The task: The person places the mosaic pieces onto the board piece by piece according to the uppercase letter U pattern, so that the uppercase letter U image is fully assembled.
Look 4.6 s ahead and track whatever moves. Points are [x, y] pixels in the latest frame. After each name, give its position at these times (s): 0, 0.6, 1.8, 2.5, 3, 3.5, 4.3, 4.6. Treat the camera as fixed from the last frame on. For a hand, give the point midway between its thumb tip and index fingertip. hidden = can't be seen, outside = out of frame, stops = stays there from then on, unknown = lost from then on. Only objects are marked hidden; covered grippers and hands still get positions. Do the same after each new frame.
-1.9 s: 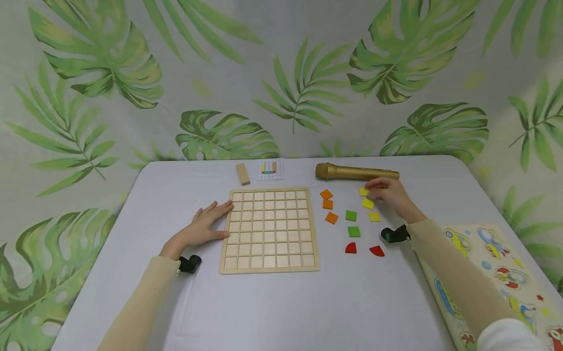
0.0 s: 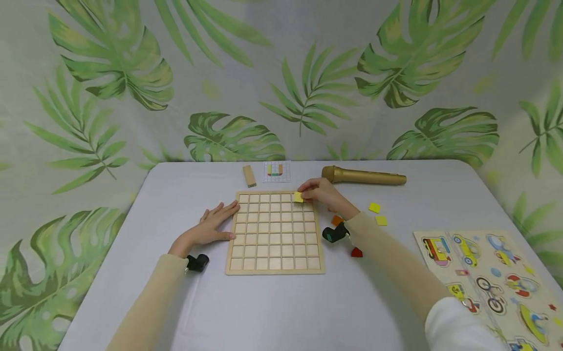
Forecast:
yellow square tile: [298, 197] [261, 202] [253, 207] stops
yellow square tile: [374, 208] [374, 208] [374, 208] [374, 208] [374, 208] [374, 208] [374, 207] [360, 204]
right hand: [304, 193] [266, 198] [269, 197] [322, 186] [367, 187] [376, 196] [374, 205] [363, 199]

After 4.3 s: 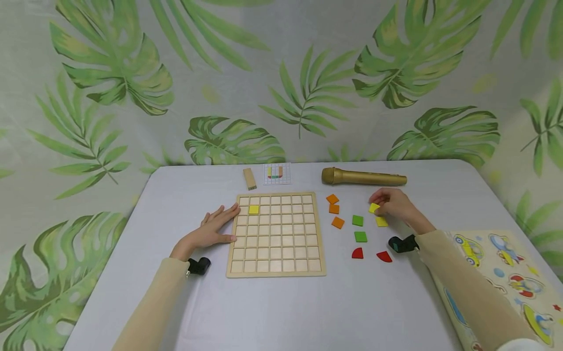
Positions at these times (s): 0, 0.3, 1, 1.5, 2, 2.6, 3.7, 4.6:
yellow square tile: [374, 208] [361, 205] [293, 207] [260, 213] [254, 218] stops
right hand: [375, 206] [363, 200] [298, 202] [266, 208] [259, 214] [259, 216] [352, 202] [389, 210]

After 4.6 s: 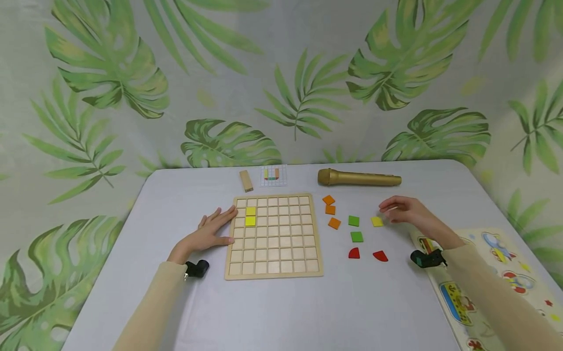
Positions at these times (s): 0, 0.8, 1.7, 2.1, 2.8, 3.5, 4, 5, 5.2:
yellow square tile: [376, 221] [378, 221] [348, 216] [307, 217] [257, 225] [249, 232] stops
right hand: [384, 210] [379, 220] [351, 212] [311, 213] [262, 221] [256, 227] [269, 219] [359, 218] [361, 220]

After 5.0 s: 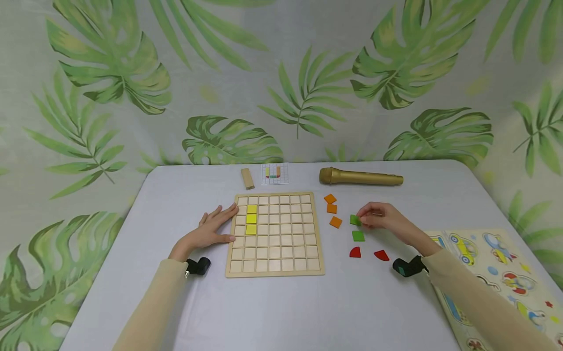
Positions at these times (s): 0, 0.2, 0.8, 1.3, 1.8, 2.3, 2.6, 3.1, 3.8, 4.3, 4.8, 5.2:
red quarter-circle tile: [355, 253] [355, 253] [355, 253] [356, 252] [345, 242] [323, 229] [302, 225] [268, 230] [251, 241] stops
right hand: [361, 217] [363, 220] [358, 245] [356, 252] [347, 240] [323, 224] [304, 222] [272, 228] [255, 237] [259, 234] [298, 222] [339, 219]

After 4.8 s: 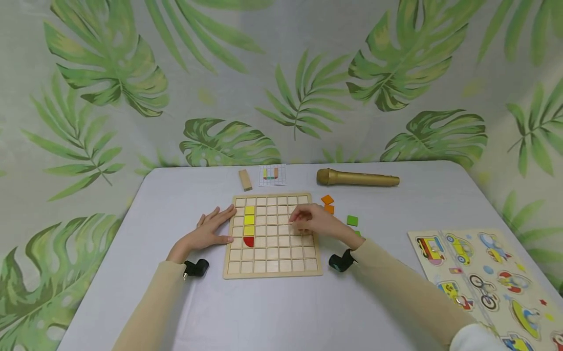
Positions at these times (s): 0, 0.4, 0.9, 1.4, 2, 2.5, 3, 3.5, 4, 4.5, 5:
green square tile: [355, 236] [355, 236] [355, 236] [355, 236] [355, 236] [337, 232] [299, 233] [266, 239] [260, 242] stops
right hand: [296, 223] [336, 220] [356, 221] [357, 230] [357, 233] [337, 226] [301, 228] [269, 233] [263, 237] [264, 237] [295, 222]

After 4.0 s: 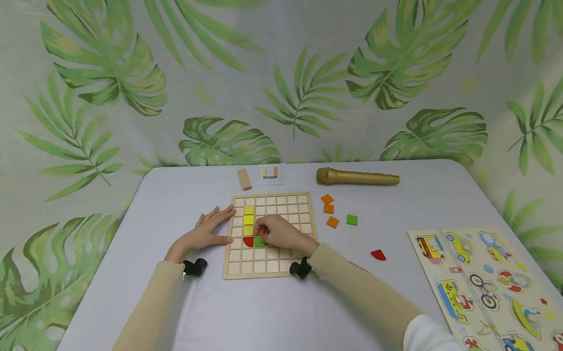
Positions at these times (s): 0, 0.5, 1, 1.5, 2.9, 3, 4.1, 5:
green square tile: [352, 219] [352, 219] [352, 219] hidden [351, 220] [351, 220] [302, 229] [271, 241]
right hand: [262, 236] [263, 237] [294, 221] [338, 212] [354, 218] [354, 218] [304, 223] [275, 237]

